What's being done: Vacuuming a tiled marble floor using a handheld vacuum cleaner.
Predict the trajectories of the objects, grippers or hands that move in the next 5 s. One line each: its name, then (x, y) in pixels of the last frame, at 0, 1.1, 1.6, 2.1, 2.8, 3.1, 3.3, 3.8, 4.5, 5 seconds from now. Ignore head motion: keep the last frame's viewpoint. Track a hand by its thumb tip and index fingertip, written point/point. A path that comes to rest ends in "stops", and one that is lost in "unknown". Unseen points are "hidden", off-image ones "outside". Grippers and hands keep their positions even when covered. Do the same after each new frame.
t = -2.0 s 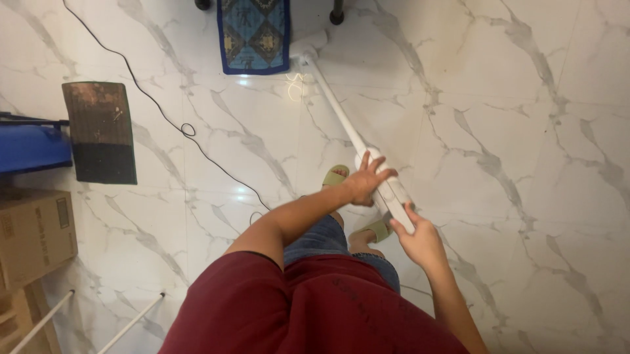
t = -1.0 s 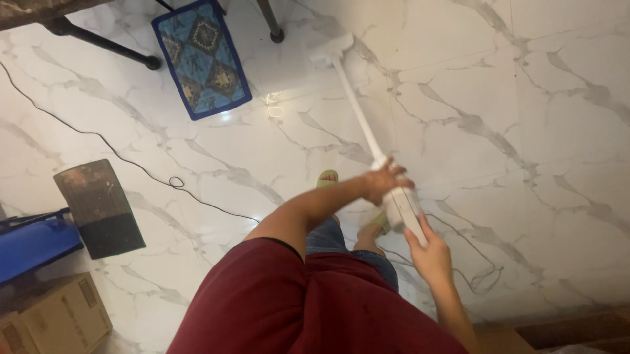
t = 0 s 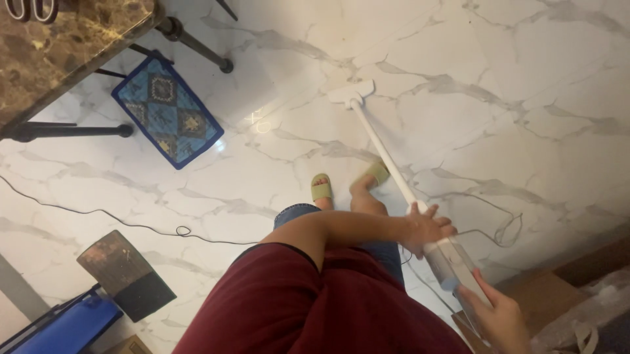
white corded stick vacuum cleaner: (416, 208) (475, 111) (387, 26) outside outside outside outside outside outside outside
left hand: (418, 259)/(458, 233) (494, 154)/(511, 111) (408, 72)/(417, 25) outside outside outside outside outside outside outside
right hand: (461, 289)/(474, 275) (558, 168)/(559, 144) (448, 60)/(455, 43) outside outside outside outside outside outside outside

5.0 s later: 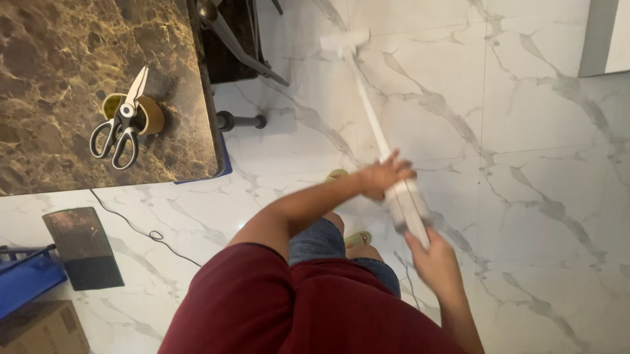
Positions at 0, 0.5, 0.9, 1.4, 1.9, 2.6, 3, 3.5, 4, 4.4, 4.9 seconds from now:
white corded stick vacuum cleaner: (388, 159) (373, 97) (419, 253) (430, 273) (372, 67) (398, 58) (404, 41) (377, 46) (383, 46) (438, 181) (423, 30)
left hand: (384, 199)/(416, 174) (368, 135)/(390, 104) (412, 302)/(454, 281) (426, 317)/(466, 306) (368, 107)/(395, 80) (393, 119)/(425, 78) (401, 109)/(435, 69) (375, 106)/(404, 68) (377, 102)/(408, 62) (423, 240)/(470, 204) (409, 80)/(445, 56)
right hand: (408, 234)/(418, 230) (378, 153)/(383, 163) (450, 336)/(470, 322) outside/(472, 333) (389, 126)/(405, 107) (423, 125)/(438, 111) (431, 129)/(442, 117) (402, 110)/(412, 99) (401, 106)/(423, 83) (456, 269)/(478, 251) (433, 84)/(453, 77)

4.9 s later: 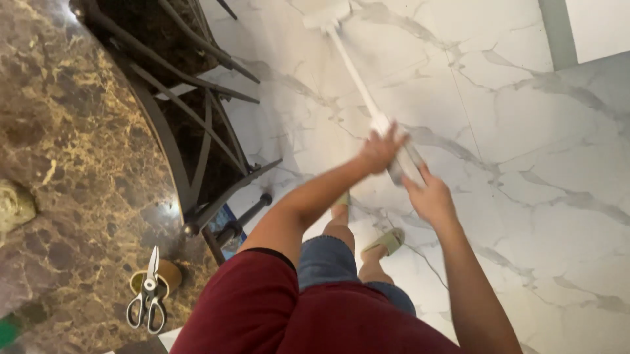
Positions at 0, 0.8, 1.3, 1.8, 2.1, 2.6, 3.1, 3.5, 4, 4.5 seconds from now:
white corded stick vacuum cleaner: (381, 124) (439, 198) (483, 345) (479, 208) (474, 237) (459, 349) (380, 323) outside outside (471, 331)
left hand: (385, 160)/(409, 133) (438, 243)/(468, 224) outside (477, 229)/(491, 214) (477, 259)/(486, 245) outside (385, 346)/(402, 320) outside outside outside/(479, 334)
right hand: (404, 179)/(421, 162) (463, 268)/(480, 253) outside (487, 264)/(506, 251) (493, 311)/(501, 288) outside outside outside outside outside

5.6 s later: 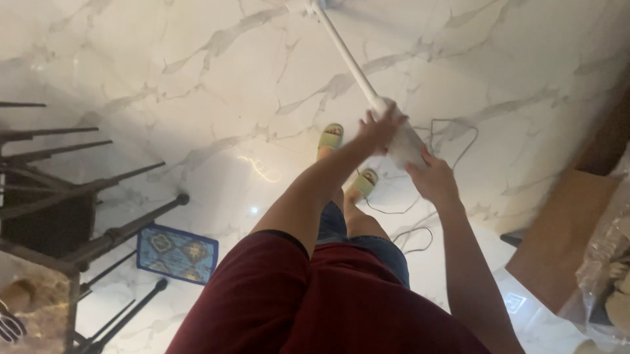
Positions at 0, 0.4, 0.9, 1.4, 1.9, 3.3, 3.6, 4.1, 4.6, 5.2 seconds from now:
white corded stick vacuum cleaner: (382, 106) (330, 21) (412, 218) (407, 292) (474, 182) outside outside outside outside outside
left hand: (385, 157)/(408, 117) (328, 72)/(342, 27) (399, 276)/(442, 247) (372, 342)/(420, 337) (445, 233)/(490, 218) outside (624, 23)/outside (626, 177)/outside outside outside
right hand: (407, 167)/(424, 148) (341, 71)/(364, 52) (429, 304)/(452, 288) outside (478, 263)/(497, 254) outside outside outside outside outside

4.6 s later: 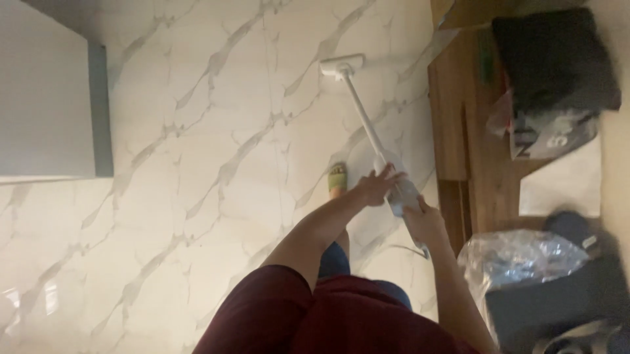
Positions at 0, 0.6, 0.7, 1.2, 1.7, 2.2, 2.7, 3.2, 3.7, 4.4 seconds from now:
white corded stick vacuum cleaner: (386, 164) (398, 72) (419, 107) (441, 160) (433, 28) (489, 69) (454, 6) (441, 44) outside outside
left hand: (382, 200)/(406, 173) (391, 116)/(416, 83) (407, 146)/(434, 115) (442, 192)/(480, 172) (438, 56)/(452, 45) (493, 108)/(521, 77) (463, 46)/(483, 14) (473, 72)/(469, 33) outside outside
right hand: (404, 208)/(417, 196) (426, 93)/(435, 81) (447, 131)/(453, 119) (480, 249)/(478, 227) (454, 59)/(469, 53) (548, 112)/(547, 109) (488, 43)/(498, 30) (546, 66)/(523, 49) outside outside

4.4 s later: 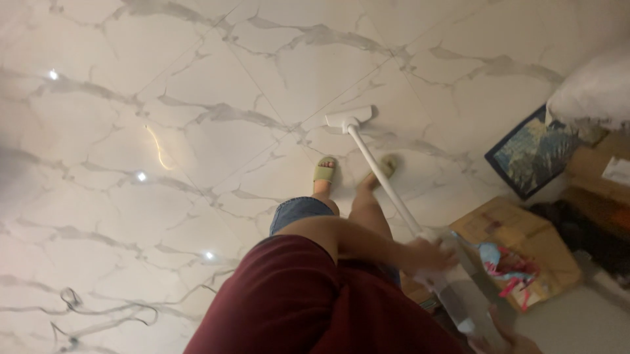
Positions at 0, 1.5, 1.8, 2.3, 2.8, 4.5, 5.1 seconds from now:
white corded stick vacuum cleaner: (425, 241) (523, 166) (467, 92) outside (495, 42) outside outside
left hand: (429, 288)/(460, 260) (558, 218)/(584, 187) (476, 139)/(504, 98) outside (519, 96)/(552, 49) outside outside
right hand: (468, 299)/(482, 278) (603, 227)/(613, 212) (522, 140)/(533, 123) outside (548, 62)/(565, 52) outside outside

